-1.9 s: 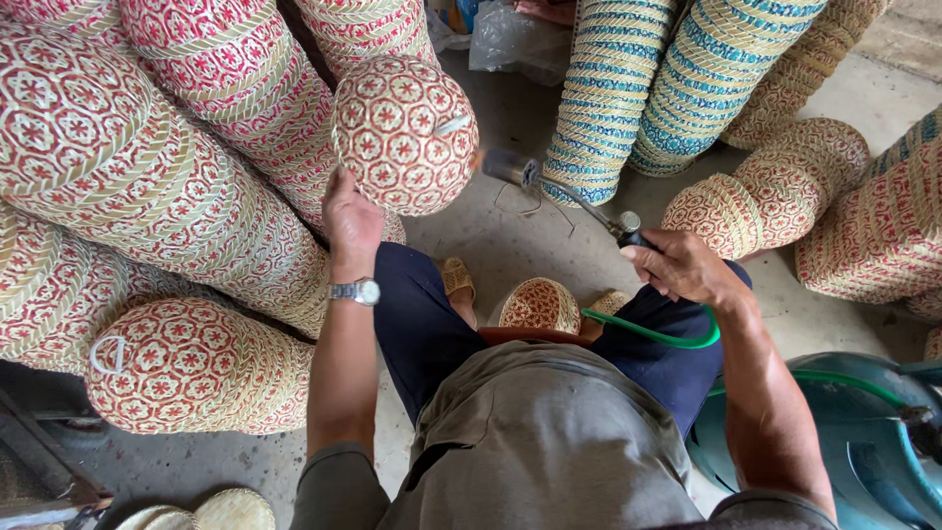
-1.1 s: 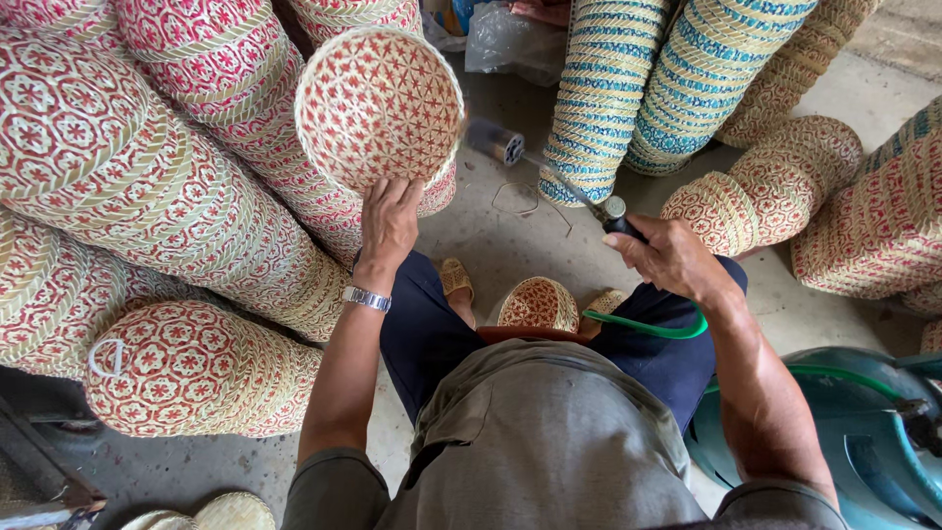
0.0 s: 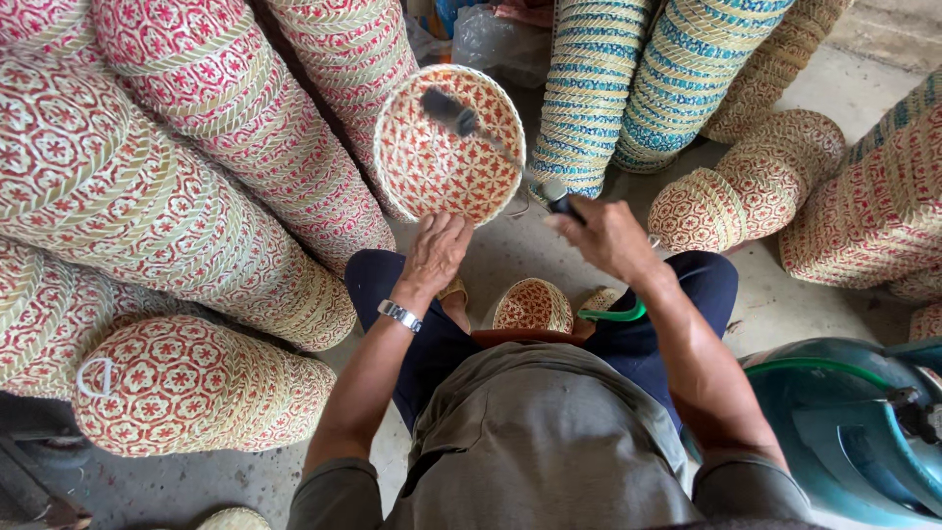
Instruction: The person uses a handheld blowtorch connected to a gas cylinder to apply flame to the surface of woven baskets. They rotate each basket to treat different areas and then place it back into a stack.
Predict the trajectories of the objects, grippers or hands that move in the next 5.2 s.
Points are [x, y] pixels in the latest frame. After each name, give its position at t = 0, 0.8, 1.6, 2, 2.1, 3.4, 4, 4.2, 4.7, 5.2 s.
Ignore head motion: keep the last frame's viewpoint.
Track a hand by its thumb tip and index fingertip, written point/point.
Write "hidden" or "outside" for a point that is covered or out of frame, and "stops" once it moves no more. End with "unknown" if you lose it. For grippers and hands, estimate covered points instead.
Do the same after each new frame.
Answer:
gas blowtorch with green hose: [508, 158] [596, 127] [521, 214] [500, 235] [505, 221] [541, 222] [539, 219] [577, 214] [521, 196] [506, 202]
red-patterned woven basket: [449, 147] [538, 235] [482, 184] [424, 161] [422, 160] [408, 156] [452, 174] [439, 163] [488, 186] [477, 182]
left hand: [458, 235]/[467, 220] [504, 209]/[475, 159] [441, 232]/[447, 220] [417, 233]/[405, 209] [421, 234]/[410, 211] [410, 228]/[384, 212] [425, 229]/[418, 215] [402, 210]/[397, 202] [431, 212]/[430, 201] [424, 205]/[425, 195]
right hand: [553, 224]/[569, 223] [600, 209]/[619, 210] [555, 262]/[572, 260] [545, 273]/[562, 269] [540, 263]/[559, 263] [582, 270]/[589, 280] [574, 266]/[587, 276] [609, 270]/[619, 296] [567, 245]/[579, 265] [551, 253]/[562, 264]

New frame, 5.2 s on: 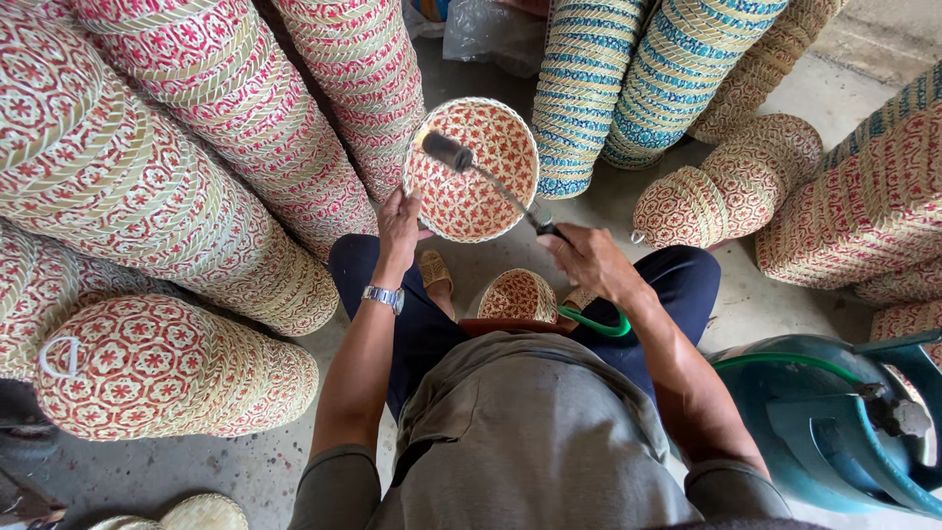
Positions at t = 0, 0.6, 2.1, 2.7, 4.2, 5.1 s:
gas blowtorch with green hose: [502, 190] [520, 191] [667, 206] [651, 194] [644, 161] [584, 154]
red-patterned woven basket: [471, 169] [439, 191] [115, 329] [66, 339] hidden [64, 379]
red-patterned woven basket: [527, 296] [527, 296] [527, 296] [527, 296] [522, 281] [501, 185]
red-patterned woven basket: [509, 297] [509, 297] [509, 297] [509, 297] [517, 261] [495, 157]
left hand: [417, 192]/[418, 182] [378, 189]/[373, 172] [155, 381]/[87, 364] [119, 348]/outside [547, 281]/[540, 289] [493, 194]/[495, 189]
right hand: [547, 242]/[558, 254] [573, 239]/[585, 266] [670, 214]/[663, 229] [660, 221]/[658, 243] [641, 220]/[634, 222] [579, 218]/[593, 225]

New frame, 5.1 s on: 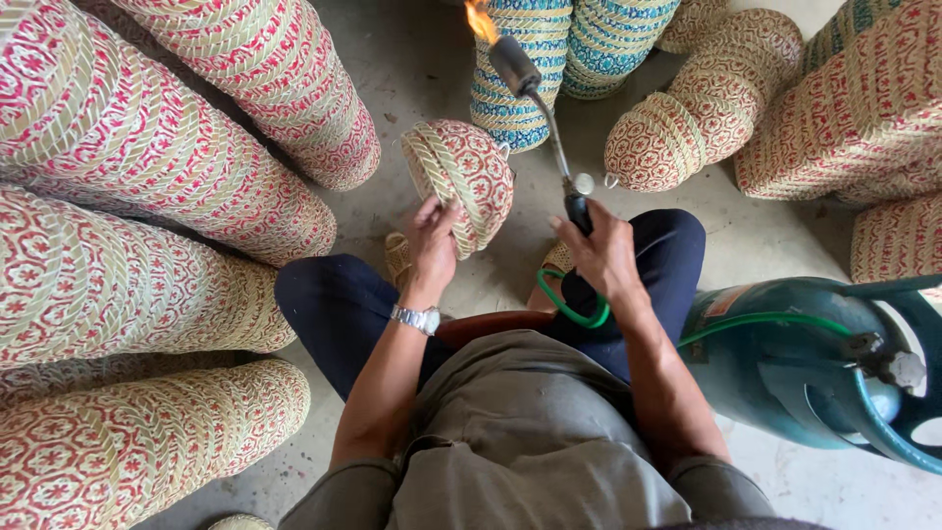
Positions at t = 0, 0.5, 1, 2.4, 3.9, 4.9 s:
gas blowtorch with green hose: [555, 140] [523, 150] [523, 151] [532, 226] [509, 257] [535, 230]
red-patterned woven basket: [461, 184] [470, 244] [458, 252] [285, 237] [283, 178] [273, 219]
red-patterned woven basket: [439, 188] [449, 245] [437, 251] [472, 381] stops
left hand: [452, 201]/[454, 193] [478, 237]/[481, 229] [485, 246]/[485, 253] [170, 208]/[193, 196] [206, 208]/[228, 164] [172, 200]/[199, 203]
right hand: [558, 223]/[576, 224] [501, 240]/[543, 226] [507, 237]/[548, 230] [593, 304]/[614, 310] [574, 315]/[595, 328] [599, 295]/[614, 317]

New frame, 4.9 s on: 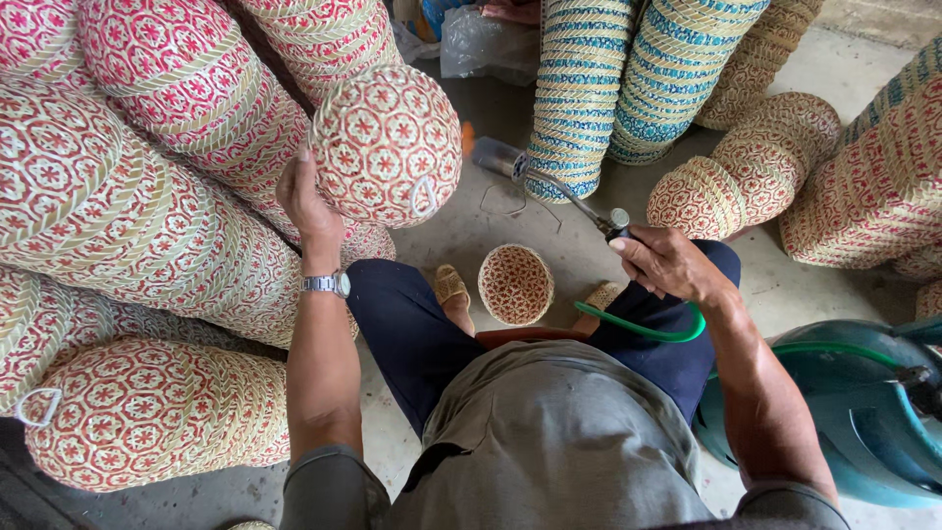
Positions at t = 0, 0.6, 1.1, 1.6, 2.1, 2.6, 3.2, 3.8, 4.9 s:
gas blowtorch with green hose: [568, 194] [546, 180] [557, 180] [543, 211] [536, 186] [559, 189] [579, 171] [555, 177] [579, 135]
red-patterned woven basket: [386, 146] [417, 173] [429, 163] [412, 157] [410, 163] [402, 154] [408, 155] [371, 136] [496, 172]
left hand: [302, 156]/[317, 164] [368, 168]/[382, 184] [392, 176]/[398, 165] [372, 181]/[381, 166] [365, 184]/[375, 167] [346, 181]/[355, 160] [348, 179]/[357, 166] [410, 207]/[418, 194] [528, 257]/[530, 239]
right hand: [620, 245]/[634, 271] [601, 226]/[626, 252] [601, 231]/[623, 248] [595, 255]/[616, 266] [595, 238]/[616, 260] [606, 240]/[626, 267] [621, 217]/[639, 249] [601, 230]/[625, 242] [557, 210]/[578, 217]

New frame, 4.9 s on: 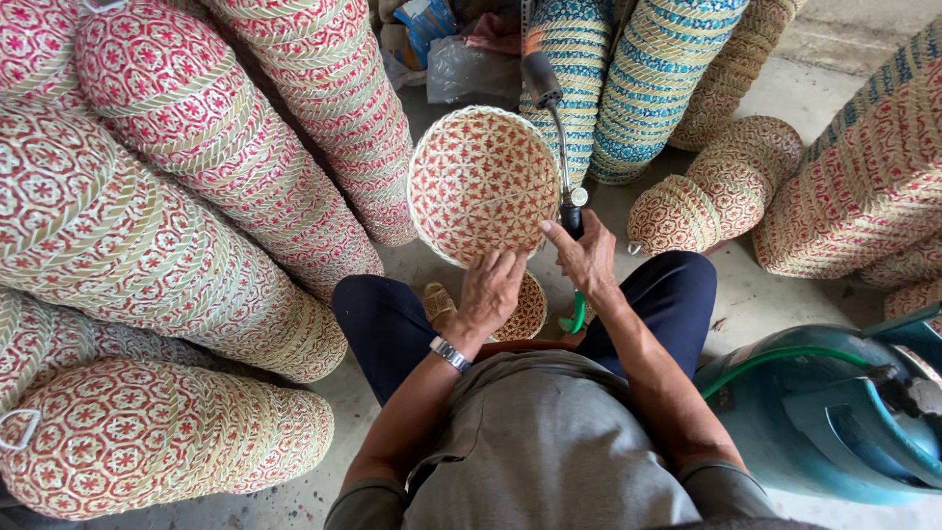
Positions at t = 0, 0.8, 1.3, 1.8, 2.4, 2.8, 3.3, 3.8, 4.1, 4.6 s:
gas blowtorch with green hose: [562, 152] [586, 148] [514, 236] [500, 247] [498, 243] [513, 256] [514, 210] [544, 236] [532, 220] [562, 230]
red-patterned woven basket: [484, 187] [529, 252] [482, 205] [445, 182] [411, 176] [393, 180] [438, 193] [413, 172] [435, 181] [425, 168]
left hand: [517, 268]/[518, 251] [463, 255]/[473, 240] [430, 242]/[436, 234] [410, 242]/[406, 226] [396, 245]/[374, 226] [389, 250]/[375, 236] [421, 255]/[414, 238] [388, 229]/[378, 217] [393, 230]/[389, 216] [373, 204]/[371, 198]
right hand: [544, 222]/[564, 229] [589, 220]/[613, 223] [564, 281]/[578, 277] [545, 286]/[557, 278] [543, 286]/[557, 280] [561, 298]/[574, 291] [547, 261]/[565, 263] [587, 286]/[598, 295] [563, 266]/[580, 263] [594, 279]/[615, 299]

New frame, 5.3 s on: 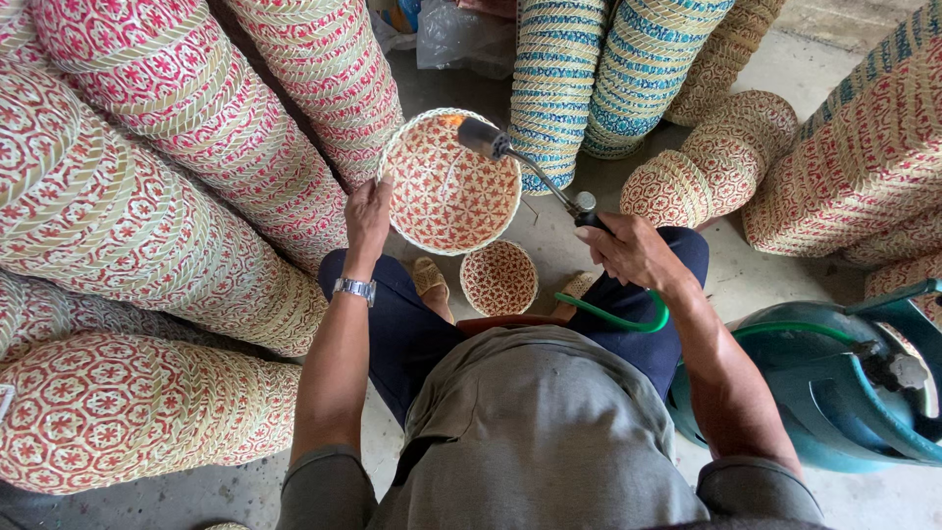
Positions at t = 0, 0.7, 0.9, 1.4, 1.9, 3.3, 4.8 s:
gas blowtorch with green hose: [545, 180] [585, 200] [564, 201] [581, 216] [529, 171] [618, 163] [603, 174]
red-patterned woven basket: [450, 181] [424, 185] [405, 185] [395, 153] [422, 161] outside [56, 411]
left hand: [387, 177]/[392, 202] [362, 175]/[366, 182] [350, 155]/[348, 142] [351, 191]/[362, 188] [398, 216]/[391, 203] outside [65, 382]/outside
right hand: [582, 231]/[598, 254] [619, 249]/[633, 275] [612, 249]/[627, 275] [625, 257]/[645, 287] [567, 234]/[584, 253] [620, 198]/[624, 220] [602, 205]/[609, 230]

